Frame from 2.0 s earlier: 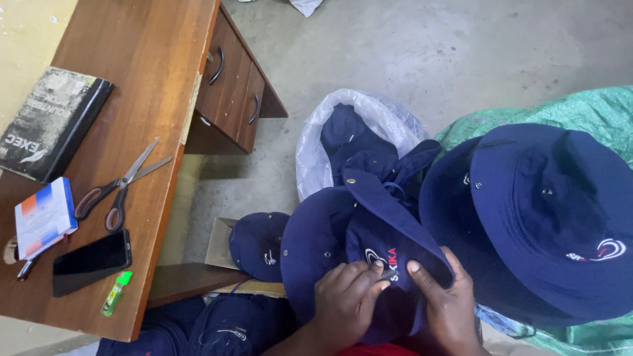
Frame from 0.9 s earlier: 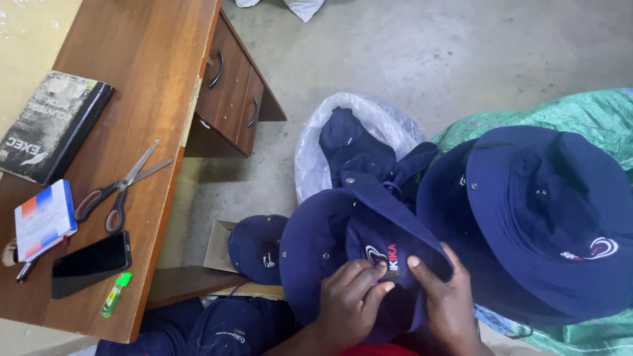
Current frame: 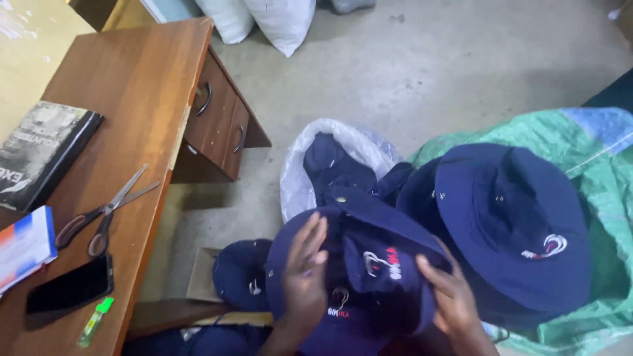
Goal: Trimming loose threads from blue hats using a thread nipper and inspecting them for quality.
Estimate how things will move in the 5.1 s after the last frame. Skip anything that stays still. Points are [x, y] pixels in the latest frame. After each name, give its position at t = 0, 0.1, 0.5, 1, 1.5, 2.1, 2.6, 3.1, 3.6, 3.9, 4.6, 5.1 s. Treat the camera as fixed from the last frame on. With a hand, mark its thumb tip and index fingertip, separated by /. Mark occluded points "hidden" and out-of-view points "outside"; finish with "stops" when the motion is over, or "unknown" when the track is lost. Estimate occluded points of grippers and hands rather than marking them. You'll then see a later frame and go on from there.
navy bucket hat with logo: [381, 259] [445, 234] [512, 213] [498, 208] stops
navy bucket hat with logo: [321, 282] [321, 282] [321, 282] [334, 261] [318, 253] [364, 262] [359, 252] [360, 257] [372, 241] [353, 261] [362, 258] [357, 247]
small purple thread nipper: [308, 271] [307, 277] [329, 258] [328, 255] [301, 269] [328, 265] [314, 263] [302, 261] [318, 284] [334, 296] [371, 322] [354, 277]
left hand: [323, 254]/[330, 232] [320, 264]/[331, 243] [344, 254]/[346, 254] [339, 251]/[339, 254] [312, 254]/[314, 259] [338, 250]/[341, 246] [357, 286]/[362, 286] [309, 246]/[310, 244] [331, 267]/[334, 273] [362, 287]/[359, 258] [373, 321]/[401, 307] [353, 280]/[353, 261]
right hand: [426, 275]/[422, 253] [509, 259]/[491, 249] [515, 268]/[508, 246] [411, 305]/[398, 300] [394, 264]/[403, 250] [430, 318]/[397, 306] [411, 336]/[385, 318] [417, 327]/[400, 307] [422, 293]/[418, 243] [376, 275]/[362, 268] [389, 272]/[389, 258] [382, 262]/[379, 259]

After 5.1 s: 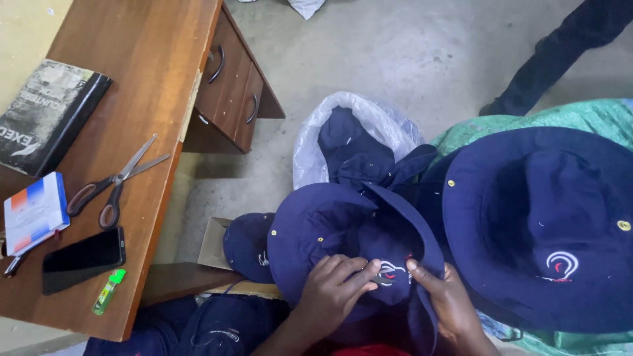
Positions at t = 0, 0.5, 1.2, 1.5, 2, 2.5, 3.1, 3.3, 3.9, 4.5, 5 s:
small purple thread nipper: [378, 281] [379, 282] [379, 279] [382, 281] [381, 280] [379, 281] [361, 265] [366, 287] [376, 281] stops
left hand: [376, 283]/[378, 263] [376, 285]/[379, 266] [374, 280]/[381, 272] [375, 281]/[383, 269] [376, 282]/[381, 270] [375, 281]/[382, 269] [359, 266]/[362, 255] [374, 289]/[375, 267] [375, 286]/[374, 265] [370, 285]/[374, 266] [375, 284]/[379, 268]
right hand: [407, 263]/[403, 259] [404, 266]/[401, 263] [399, 270]/[397, 268] [396, 270]/[396, 263] [397, 270]/[398, 265] [398, 269]/[400, 267] [414, 302]/[412, 261] [408, 259]/[395, 258] [400, 270]/[391, 267] [399, 272]/[390, 275] [398, 273]/[390, 273]

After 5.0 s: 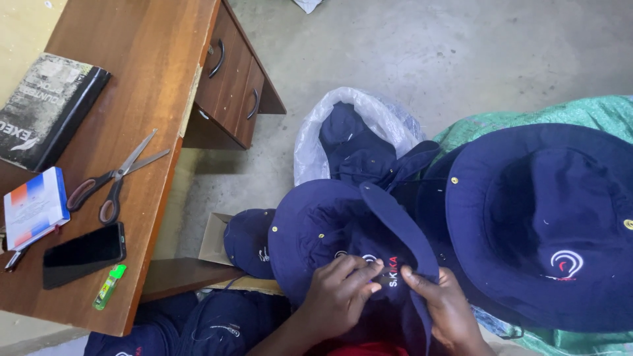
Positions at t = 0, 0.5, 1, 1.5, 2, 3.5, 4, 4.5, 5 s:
right hand: [401, 271]/[392, 270] [404, 269]/[391, 267] [404, 268]/[393, 263] [403, 269]/[396, 266] [402, 271]/[397, 268] [412, 258]/[400, 258] [409, 262]/[396, 261] stops

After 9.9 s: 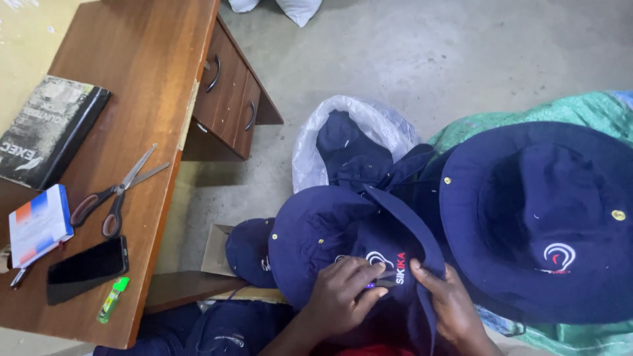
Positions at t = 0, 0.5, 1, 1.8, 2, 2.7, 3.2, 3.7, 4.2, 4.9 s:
navy bucket hat with logo: [396, 261] [391, 258] [390, 258] [389, 263] [391, 259] [395, 266] [394, 268] [565, 236] [536, 222] [536, 222]
navy bucket hat with logo: [322, 244] [322, 244] [322, 244] [322, 244] [322, 244] [322, 244] [322, 244] [322, 244] [332, 250] [330, 222]
small purple thread nipper: [379, 285] [383, 286] [382, 282] hidden hidden [373, 278] [355, 282] [352, 269] [339, 249] [356, 305]
left hand: [385, 288]/[382, 267] [386, 289]/[387, 270] [391, 286]/[390, 269] [378, 349]/outside [348, 245]/[348, 220] [374, 278]/[384, 263] [362, 285]/[366, 263] [357, 274]/[367, 252] [349, 260]/[336, 231] [353, 283]/[356, 267]
right hand: [410, 263]/[400, 259] [406, 259]/[396, 258] [406, 262]/[396, 263] [412, 265]/[400, 260] [414, 261]/[405, 249] [403, 264]/[398, 254] [413, 284]/[424, 248] [547, 286]/[537, 255] [418, 285]/[413, 291] [400, 247]/[384, 236]

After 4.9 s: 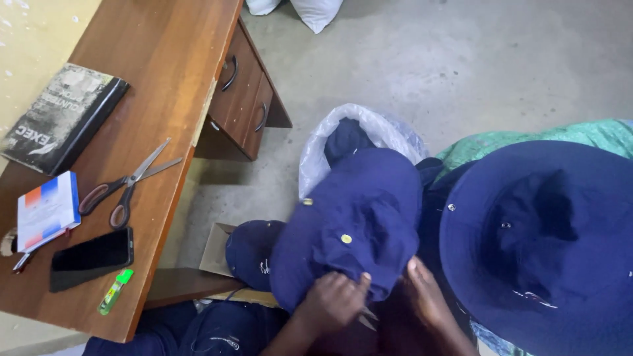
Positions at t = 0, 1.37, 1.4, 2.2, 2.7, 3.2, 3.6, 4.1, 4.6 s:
navy bucket hat with logo: [346, 232] [394, 249] [393, 249] [388, 252] stops
small purple thread nipper: [366, 317] [395, 309] [393, 308] [382, 291] stops
left hand: [364, 295]/[367, 279] [407, 297]/[404, 267] [406, 296]/[404, 265] [383, 298]/[387, 268] [372, 294]/[379, 268] [373, 295]/[381, 269] stops
right hand: [411, 261]/[394, 249] [457, 295]/[417, 275] [459, 300]/[414, 272] [399, 276]/[396, 265] [394, 272]/[392, 264] [396, 274]/[396, 259] [395, 275]/[396, 258] [394, 278]/[395, 267] [395, 278]/[395, 265]

